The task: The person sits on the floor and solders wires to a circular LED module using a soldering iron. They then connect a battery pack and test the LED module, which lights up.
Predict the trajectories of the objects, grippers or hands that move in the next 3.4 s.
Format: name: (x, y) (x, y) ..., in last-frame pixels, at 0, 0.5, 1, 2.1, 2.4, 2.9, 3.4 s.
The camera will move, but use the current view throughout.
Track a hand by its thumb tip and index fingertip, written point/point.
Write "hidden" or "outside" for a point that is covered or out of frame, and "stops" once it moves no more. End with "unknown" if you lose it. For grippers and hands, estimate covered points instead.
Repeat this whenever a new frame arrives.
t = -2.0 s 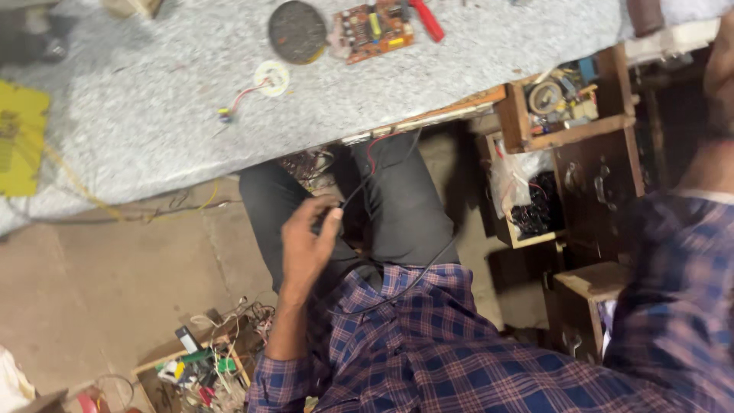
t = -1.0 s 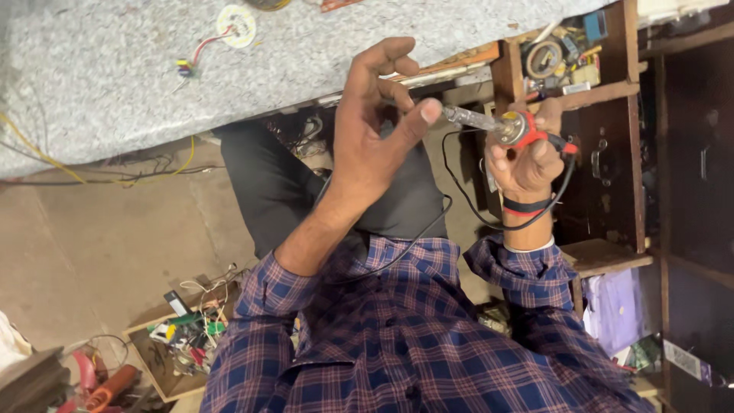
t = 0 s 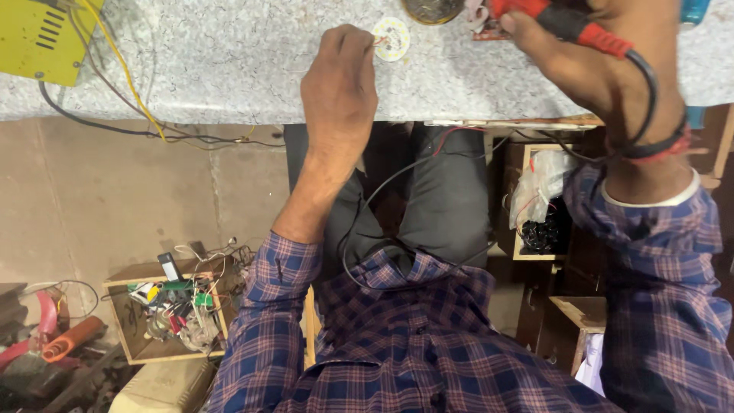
red and black soldering iron: (525, 9) (537, 57) (520, 58) (506, 71) (505, 60) (505, 71) (504, 71)
left hand: (368, 50)/(369, 38) (378, 61)/(376, 46) stops
right hand: (526, 34)/(524, 16) (546, 76)/(547, 45) (534, 83)/(528, 50) (532, 99)/(505, 79) (518, 86)/(504, 60) (506, 97)/(507, 66) (504, 96)/(506, 63)

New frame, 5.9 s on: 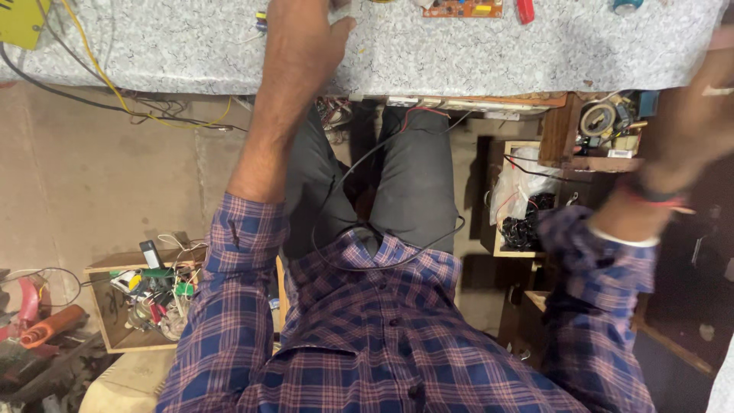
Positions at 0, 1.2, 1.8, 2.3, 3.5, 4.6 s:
round white LED module: hidden (363, 38) (371, 43) (370, 44) (373, 46) (375, 48)
left hand: (355, 21)/outside (362, 21)/(377, 21) (359, 52)/(370, 11) (353, 52)/(367, 6) (350, 63)/(371, 5) (350, 68)/outside
right hand: (701, 51)/(720, 23) (365, 59)/(378, 2) (371, 70)/(390, 13) (372, 76)/(391, 14) (373, 80)/(392, 15) (377, 81)/(395, 18)

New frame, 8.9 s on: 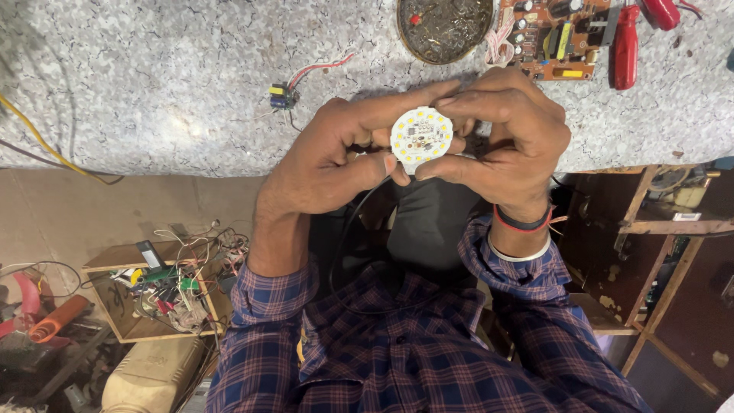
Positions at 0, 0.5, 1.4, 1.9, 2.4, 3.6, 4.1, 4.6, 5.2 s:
round white LED module: (421, 137) (422, 136) (423, 136) (423, 136) (424, 137) hidden (421, 118) stops
white LED tester box: hidden hidden hidden hidden hidden hidden hidden outside (430, 296)
red test probe with lead: hidden hidden hidden hidden hidden hidden hidden (556, 385) (397, 236)
left hand: (403, 165)/(429, 94) (393, 167)/(432, 95) (411, 172)/(437, 94) stops
right hand: (422, 171)/(452, 105) (422, 175)/(452, 105) (424, 176)/(451, 106) (424, 175)/(452, 106) (421, 174)/(452, 103) outside unknown

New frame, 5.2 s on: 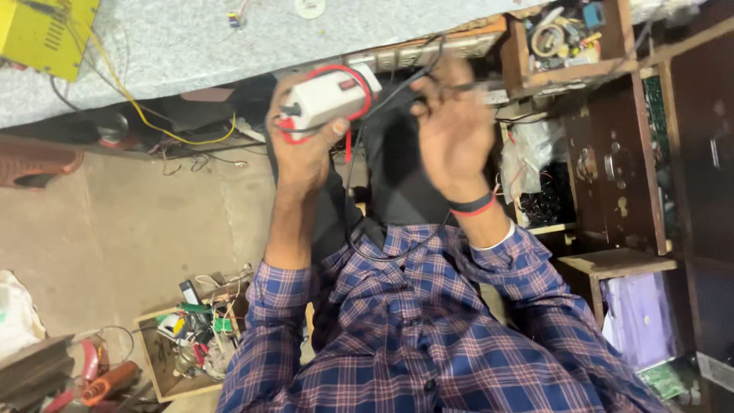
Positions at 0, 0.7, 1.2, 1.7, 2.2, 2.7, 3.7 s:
white LED tester box: (329, 96) (175, 55) (34, 126) (55, 67) (290, 65) (176, 85) (180, 33)
red test probe with lead: (349, 146) (361, 119) (202, 131) (275, 117) (362, 53) outside (232, 95)
black test probe with lead: hidden hidden (220, 211) (185, 114) (272, 62) outside outside
black power cord with plug: (434, 71) (409, 95) (705, 116) (728, 153) (581, 105) (413, 51) (428, 56)
left hand: (341, 122)/(307, 78) (151, 77)/(186, 39) (8, 134)/(49, 96) (15, 91)/(47, 56) (252, 99)/(269, 47) (169, 98)/(157, 78) (203, 54)/(157, 25)
right hand: (489, 92)/(457, 46) (398, 126)/(394, 98) (673, 104)/(675, 105) outside/(722, 121) (384, 56)/(333, 66) outside (404, 9)/(400, 29)

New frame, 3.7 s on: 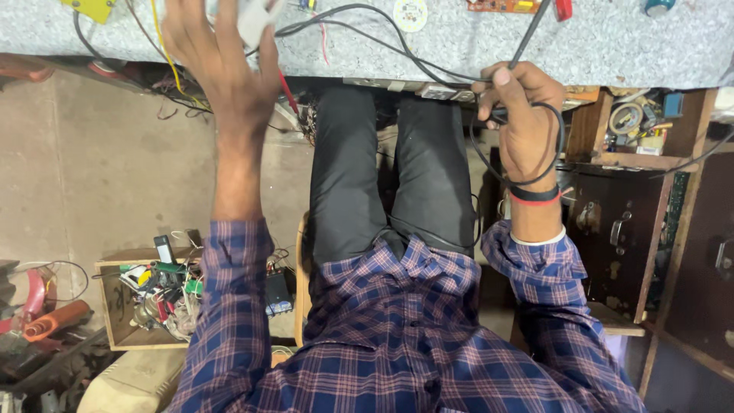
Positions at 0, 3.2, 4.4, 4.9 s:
white LED tester box: (250, 16) outside stops
red test probe with lead: (287, 92) outside (294, 5) (392, 9)
black test probe with lead: (530, 32) hidden (496, 41) (446, 41)
black power cord with plug: (500, 112) (573, 142) stops
left hand: (265, 40)/(227, 1) (329, 40)/outside outside (351, 37)/(376, 17)

